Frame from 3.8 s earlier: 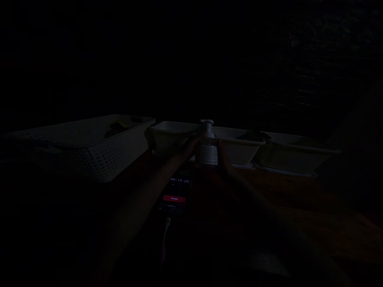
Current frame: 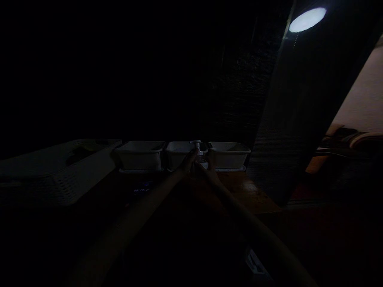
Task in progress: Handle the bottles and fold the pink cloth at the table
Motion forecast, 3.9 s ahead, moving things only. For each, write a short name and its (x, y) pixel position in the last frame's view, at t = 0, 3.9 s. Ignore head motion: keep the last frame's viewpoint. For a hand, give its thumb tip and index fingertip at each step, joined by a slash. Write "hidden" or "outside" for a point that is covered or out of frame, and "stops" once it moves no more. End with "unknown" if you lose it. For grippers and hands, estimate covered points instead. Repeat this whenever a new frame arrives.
left hand: (199, 147)/(202, 152) (211, 155)/(212, 147)
right hand: (196, 162)/(198, 156) (219, 148)/(220, 147)

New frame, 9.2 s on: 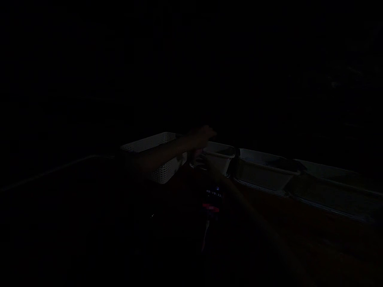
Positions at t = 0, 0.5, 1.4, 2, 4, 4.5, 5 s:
pink cloth: (195, 156) (240, 169) (244, 169) (248, 168) (256, 195) (251, 200) (250, 198)
left hand: (205, 140)/(214, 141) (238, 166)/(243, 161) unknown
right hand: (200, 165)/(202, 153) (247, 166)/(243, 166) (254, 167)/(257, 168) (257, 166)/(259, 167) unknown

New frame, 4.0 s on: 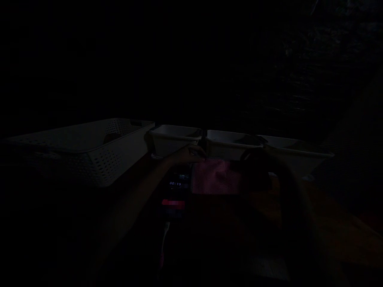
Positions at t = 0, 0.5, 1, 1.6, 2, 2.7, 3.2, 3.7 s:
pink cloth: (224, 177) (221, 184) (220, 181) (215, 171) (215, 162) (214, 169) (215, 167) (217, 163)
left hand: (205, 160)/(206, 157) (202, 167)/(204, 166) (200, 162)/(203, 162) (203, 149)/(204, 143) (200, 143)/(202, 142) (206, 153)/(209, 151) (204, 151)/(204, 153) (200, 140)/(200, 142)

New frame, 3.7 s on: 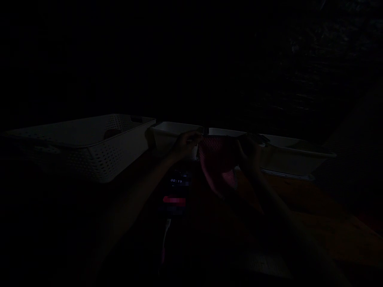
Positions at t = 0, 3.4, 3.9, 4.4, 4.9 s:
pink cloth: (219, 161) (218, 146) stops
right hand: (235, 141)/(237, 147) (252, 135)/(249, 144) (251, 135)/(248, 142) (253, 135)/(250, 138) (254, 134)/(252, 138)

